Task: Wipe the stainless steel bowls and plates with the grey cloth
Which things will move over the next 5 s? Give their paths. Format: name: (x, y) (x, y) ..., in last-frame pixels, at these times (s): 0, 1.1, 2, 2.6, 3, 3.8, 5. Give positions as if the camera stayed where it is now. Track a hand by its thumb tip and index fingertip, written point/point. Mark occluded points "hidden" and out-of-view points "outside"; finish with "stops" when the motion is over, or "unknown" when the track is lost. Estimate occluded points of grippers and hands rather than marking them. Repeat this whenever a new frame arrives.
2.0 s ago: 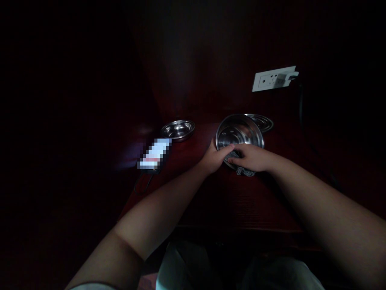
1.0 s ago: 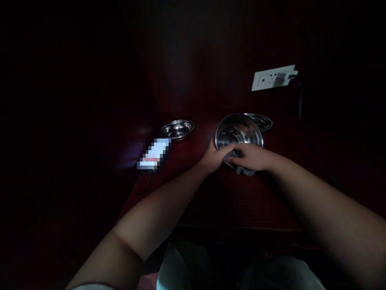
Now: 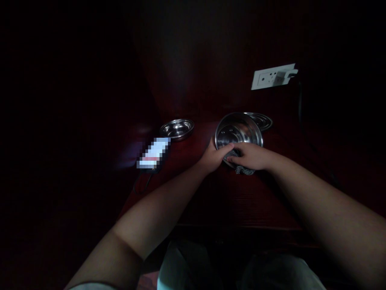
grey cloth: (238, 164) (238, 163) (239, 164) (238, 164) (238, 164) (238, 164) (238, 148)
right hand: (227, 158)/(224, 154) (228, 158)/(224, 155) (227, 159)/(224, 154) (227, 158)/(224, 154) (228, 159)/(224, 155) (228, 158)/(223, 154) (231, 148)/(232, 146)

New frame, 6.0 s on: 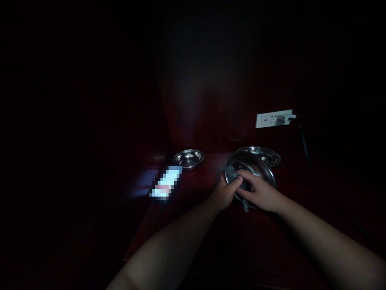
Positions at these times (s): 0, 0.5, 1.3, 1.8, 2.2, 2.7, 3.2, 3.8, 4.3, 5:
deep stainless steel bowl: (250, 177) (247, 177) (257, 183) (252, 181) (252, 180) (255, 180) (256, 181) (253, 181) stops
grey cloth: (242, 183) (242, 190) (241, 178) (249, 171) (250, 184) (249, 193) (244, 174) (249, 179) (248, 188) (248, 191)
left hand: (242, 178)/(237, 168) (241, 178)/(232, 170) (248, 182)/(245, 174) (246, 181)/(240, 172) (245, 179)/(238, 171) (246, 179)/(244, 168) (247, 180)/(242, 170) (247, 183)/(242, 175) (246, 181)/(241, 172) (245, 181)/(242, 171)
right hand: (236, 188)/(232, 180) (240, 193)/(231, 189) (241, 182)/(234, 172) (250, 177)/(250, 171) (243, 185)/(246, 181) (238, 192)/(235, 188) (243, 181)/(238, 169) (247, 184)/(248, 177) (245, 191)/(240, 187) (247, 193)/(237, 189)

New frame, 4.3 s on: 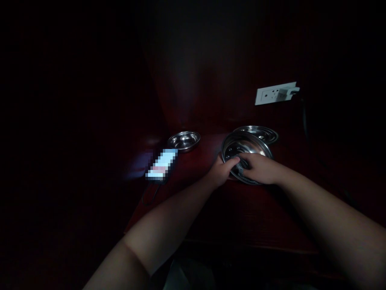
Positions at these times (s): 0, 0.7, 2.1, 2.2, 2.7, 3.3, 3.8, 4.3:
grey cloth: (243, 166) (242, 168) (242, 167) (242, 168) (241, 162) (238, 153) (242, 161) (242, 166)
right hand: (240, 169)/(235, 165) (241, 170)/(232, 167) (239, 171)/(229, 166) (239, 171)/(229, 166) (238, 163)/(228, 156) (238, 160)/(234, 148) (243, 166)/(236, 158) (242, 172)/(233, 168)

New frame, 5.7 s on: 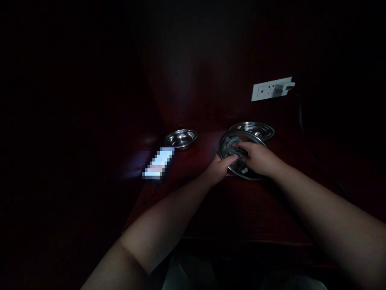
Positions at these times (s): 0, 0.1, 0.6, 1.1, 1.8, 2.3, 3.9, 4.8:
deep stainless steel bowl: (243, 155) (243, 155) (246, 154) (246, 154) (246, 154) (244, 153) (250, 159) (249, 156)
grey cloth: (235, 148) (235, 149) (238, 155) (239, 160) (237, 152) (239, 165) (245, 171) (255, 142)
left hand: (237, 156)/(235, 151) (237, 156)/(236, 151) (239, 158)/(237, 149) (241, 160)/(237, 149) (241, 159)/(235, 148) (239, 158)/(236, 148) (243, 162)/(244, 150) (243, 161)/(241, 149)
right hand: (241, 155)/(232, 147) (240, 155)/(232, 150) (235, 159)/(232, 158) (237, 166)/(233, 166) (239, 157)/(235, 157) (240, 171)/(231, 164) (243, 173)/(232, 167) (257, 139)/(249, 133)

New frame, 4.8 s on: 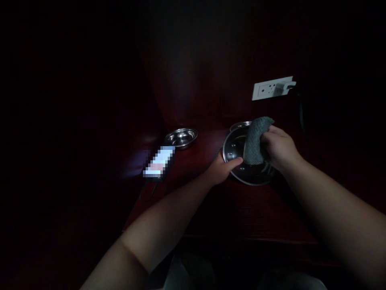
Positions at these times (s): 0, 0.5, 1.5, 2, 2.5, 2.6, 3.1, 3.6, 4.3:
grey cloth: (256, 141) (253, 146) (242, 157) (242, 157) (244, 155) (244, 156) (245, 163) stops
right hand: (258, 138)/(250, 132) (251, 132)/(250, 134) (240, 143)/(233, 143) (238, 146)/(234, 145) (242, 141)/(243, 142) (239, 144)/(242, 145) (234, 152)/(234, 154) stops

